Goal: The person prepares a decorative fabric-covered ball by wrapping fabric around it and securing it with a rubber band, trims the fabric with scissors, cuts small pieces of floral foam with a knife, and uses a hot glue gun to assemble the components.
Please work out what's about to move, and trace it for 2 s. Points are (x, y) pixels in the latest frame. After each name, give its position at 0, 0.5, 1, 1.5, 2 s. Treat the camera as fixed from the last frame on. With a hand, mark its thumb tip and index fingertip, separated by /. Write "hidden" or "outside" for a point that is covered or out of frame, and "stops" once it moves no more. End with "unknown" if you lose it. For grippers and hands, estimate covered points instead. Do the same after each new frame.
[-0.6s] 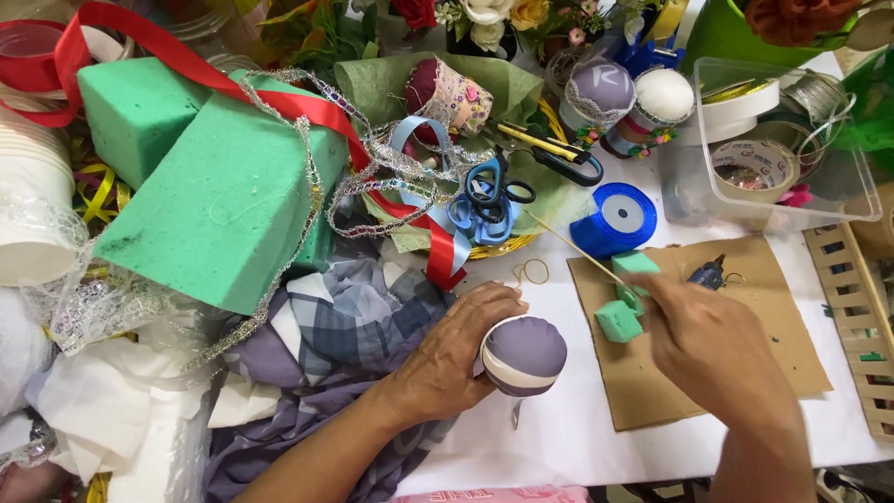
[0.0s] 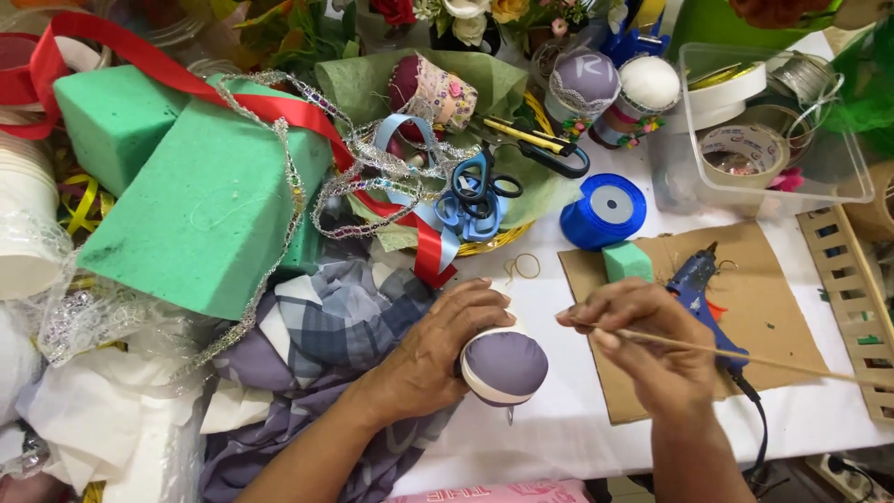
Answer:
wooden skewer: (738, 356) (695, 356) (667, 372) (644, 369) (684, 363)
left hand: (501, 366)/(509, 318) (492, 346)/(504, 314) (489, 343)/(503, 312) (488, 340)/(503, 310) (497, 349)/(502, 303)
right hand: (599, 337)/(603, 328) (564, 341)/(557, 336) (539, 341)/(535, 340) (532, 335)/(529, 337) (565, 342)/(561, 335)

